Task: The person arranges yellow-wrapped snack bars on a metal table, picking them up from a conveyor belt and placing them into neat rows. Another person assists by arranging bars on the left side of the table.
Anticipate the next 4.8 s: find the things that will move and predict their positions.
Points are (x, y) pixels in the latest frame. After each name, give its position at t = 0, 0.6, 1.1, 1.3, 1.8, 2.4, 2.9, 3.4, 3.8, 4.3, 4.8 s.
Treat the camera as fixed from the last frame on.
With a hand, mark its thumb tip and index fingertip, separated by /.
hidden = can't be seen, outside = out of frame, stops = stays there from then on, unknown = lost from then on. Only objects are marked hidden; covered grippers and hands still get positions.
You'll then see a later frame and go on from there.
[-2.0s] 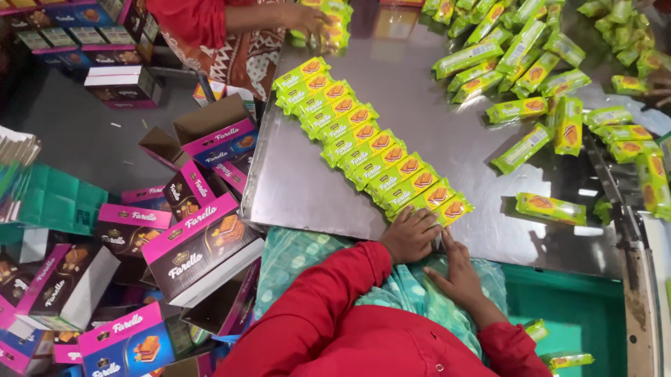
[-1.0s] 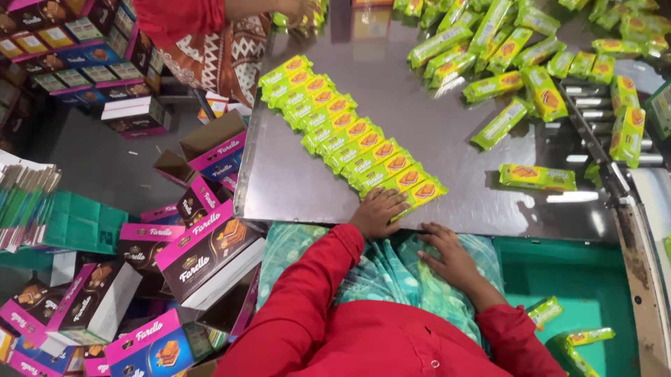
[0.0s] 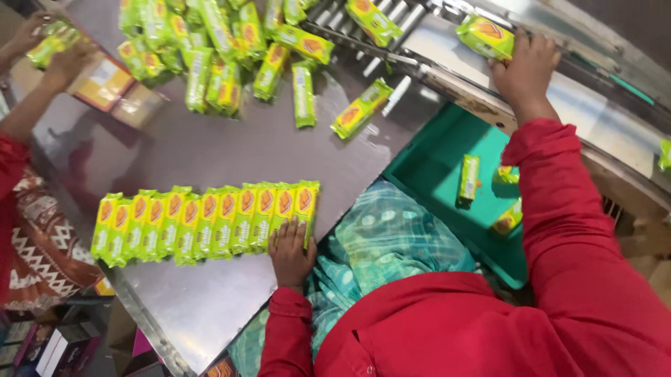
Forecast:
yellow-green snack bar: (489, 38) (319, 205) (305, 209) (292, 204) (266, 207) (202, 214) stops
yellow-green snack bar: (362, 108) (362, 108) (360, 106) (352, 143) (305, 204) (291, 207) (279, 201) (282, 203) (260, 207) stops
yellow-green snack bar: (304, 94) (304, 94) (304, 94) (304, 94) (304, 94) (305, 215) (288, 195) (286, 200) (285, 212) (235, 227) (235, 227)
pair of yellow-green snack bars: hidden hidden hidden hidden hidden (297, 58) (282, 38) (317, 126) (315, 220) (287, 219) (255, 208)
left hand: (310, 239)/(301, 223) (315, 241)/(298, 220) (323, 243)/(314, 226) (311, 237)/(304, 223) (313, 236)/(311, 220) (327, 245)/(309, 216) (312, 230)/(301, 211) (312, 228)/(300, 210) (335, 245)/(320, 219) (318, 232)/(302, 211) (312, 230)/(304, 211)
right hand: (490, 60)/(518, 25) (336, 242)/(331, 212) (335, 146)/(334, 119) (330, 184)/(334, 154) (292, 155)/(284, 127) (334, 256)/(314, 233) (298, 67)/(283, 31) (349, 154)/(332, 125) (353, 232)/(343, 202) (336, 248)/(327, 215) (236, 126)/(222, 91)

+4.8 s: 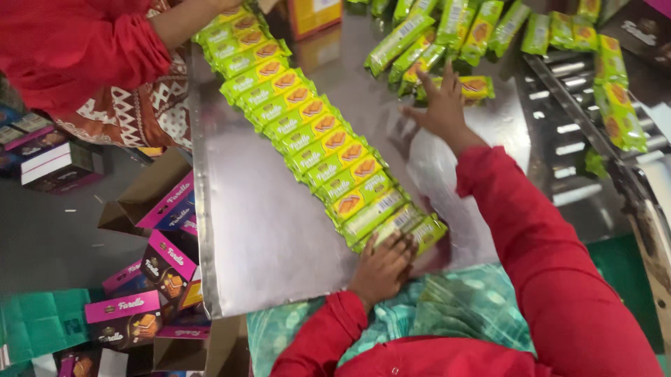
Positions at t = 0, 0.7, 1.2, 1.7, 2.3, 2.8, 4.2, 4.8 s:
pair of yellow-green snack bars: (407, 232) (408, 259) (429, 308) (441, 316) stops
pair of yellow-green snack bars: (416, 61) (456, 167) (454, 286) (488, 309) (478, 320) (496, 329) outside outside
pair of yellow-green snack bars: hidden hidden hidden hidden hidden outside outside (561, 367)
left hand: (407, 267)/(414, 246) (408, 268)/(413, 246) (420, 306)/(426, 266) (413, 284)/(403, 265) (414, 295)/(397, 247) (388, 267)/(391, 252) (392, 284)/(389, 243) (405, 285)/(412, 260)
right hand: (402, 112)/(417, 70) (446, 204)/(445, 180) (430, 302)/(424, 272) (461, 291)/(473, 262) (416, 314)/(432, 266) (541, 272)/(549, 256) (411, 306)/(399, 275) outside

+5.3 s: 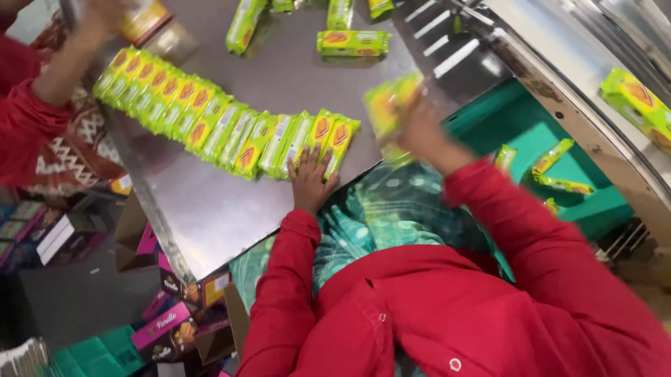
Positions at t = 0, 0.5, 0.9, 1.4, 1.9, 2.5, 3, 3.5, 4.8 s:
pair of yellow-green snack bars: (330, 141) (297, 138) stops
pair of yellow-green snack bars: (396, 113) (333, 147) (324, 147) (324, 148) (317, 139) (221, 129) stops
pair of yellow-green snack bars: hidden hidden (578, 44) (591, 68) (351, 140) (332, 138) (324, 140) (210, 108) (210, 108)
pair of yellow-green snack bars: hidden hidden hidden hidden (644, 101) (564, 15) (445, 70) (328, 139) (244, 123)
pair of yellow-green snack bars: hidden hidden hidden hidden hidden hidden outside (560, 14) (337, 137)
left hand: (336, 173)/(329, 150) (349, 206)/(335, 167) (329, 176)/(323, 164) (336, 173)/(330, 161) (341, 182)/(321, 152) (336, 174)/(333, 157) (337, 174)/(327, 153) (338, 177)/(328, 159) (346, 187)/(338, 162)
right hand: (375, 145)/(414, 85) (340, 200)/(337, 163) (455, 64)/(465, 27) (579, 88)/(598, 54) (339, 194)/(336, 152) (543, 39)/(574, 18) (432, 113)/(446, 76) outside (506, 3)/outside

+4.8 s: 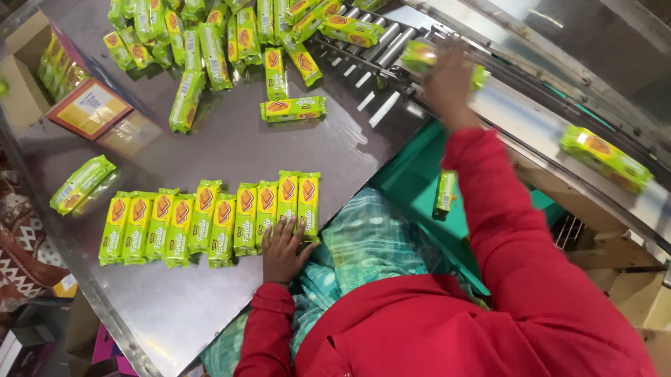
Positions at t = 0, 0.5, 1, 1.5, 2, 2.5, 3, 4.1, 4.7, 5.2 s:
pair of yellow-green snack bars: (298, 204) (285, 205) (257, 216) (179, 230) stops
pair of yellow-green snack bars: (446, 65) (462, 85) (303, 202) (288, 203) (283, 191) (272, 197) (181, 216) stops
pair of yellow-green snack bars: hidden hidden hidden (402, 39) (401, 40) (346, 179) (317, 203) (205, 227) stops
pair of yellow-green snack bars: hidden hidden hidden hidden hidden (598, 162) (466, 75) (293, 205) (281, 205) (277, 205)
pair of yellow-green snack bars: hidden hidden hidden hidden hidden hidden hidden (511, 106) (517, 120) (300, 199)
left hand: (315, 245)/(302, 222) (312, 239)/(300, 222) (291, 236)/(276, 219) (307, 239)/(300, 221) (303, 237)/(296, 220) (302, 243)/(273, 218) (288, 235)/(277, 221) (305, 242)/(290, 223) (291, 233)/(281, 221) (308, 249)/(293, 223)
right hand: (417, 66)/(439, 26) (483, 117)/(490, 89) (320, 249)/(309, 211) (401, 49)/(437, 6) (395, 78)/(415, 65) (314, 254)/(302, 223) (462, 99)/(491, 68) (372, 149)/(391, 123) (519, 151)/(524, 123) (299, 226)/(296, 192)

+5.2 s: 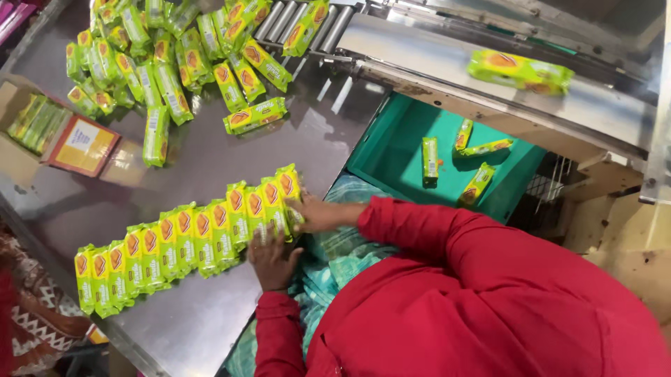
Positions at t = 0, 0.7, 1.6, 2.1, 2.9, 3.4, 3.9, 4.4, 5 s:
pair of yellow-green snack bars: (247, 214) (172, 234) stops
pair of yellow-green snack bars: (283, 201) (280, 205) (259, 212) (254, 214) (207, 231) stops
pair of yellow-green snack bars: (519, 71) (470, 68) (299, 193) (300, 195) (278, 201) (245, 215) stops
pair of yellow-green snack bars: hidden hidden (418, 41) (443, 64) (305, 181) (282, 200) stops
pair of yellow-green snack bars: hidden hidden hidden hidden hidden (613, 103) (484, 58) (461, 77) (323, 157)
left hand: (305, 246)/(283, 225) (303, 240)/(288, 226) (312, 246)/(292, 222) (311, 245)/(292, 222) (298, 235)/(269, 225) (301, 243)/(279, 221) (300, 240)/(280, 221) (300, 239)/(281, 221) (306, 238)/(286, 220)
right hand: (292, 226)/(281, 194) (468, 85)/(473, 59) (390, 46)/(388, 26) (461, 89)/(462, 58) (315, 222)/(305, 189) (295, 223)/(282, 196) (451, 62)/(485, 20) (456, 95)/(462, 64) (329, 182)/(320, 146)

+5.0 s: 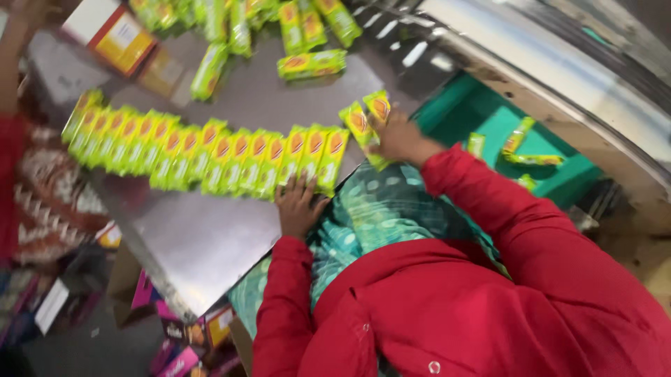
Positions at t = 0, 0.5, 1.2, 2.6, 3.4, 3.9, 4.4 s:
pair of yellow-green snack bars: (323, 157) (314, 157) (285, 162) (247, 155) stops
pair of yellow-green snack bars: (369, 124) (359, 141) (342, 157) (284, 164) (286, 164) (267, 163) (267, 163)
pair of yellow-green snack bars: hidden hidden hidden outside (325, 148) (316, 165) (317, 165)
left hand: (329, 200)/(315, 177) (327, 197)/(311, 180) (323, 193)/(313, 172) (294, 191)/(286, 175) (317, 198)/(291, 173) (318, 200)/(299, 177) (320, 200)/(296, 179)
right hand: (367, 151)/(368, 113) (349, 172)/(352, 136) (337, 201)/(335, 161) (445, 18)/outside (325, 193)/(328, 154) (447, 88)/(462, 56) (559, 87)/(572, 55)

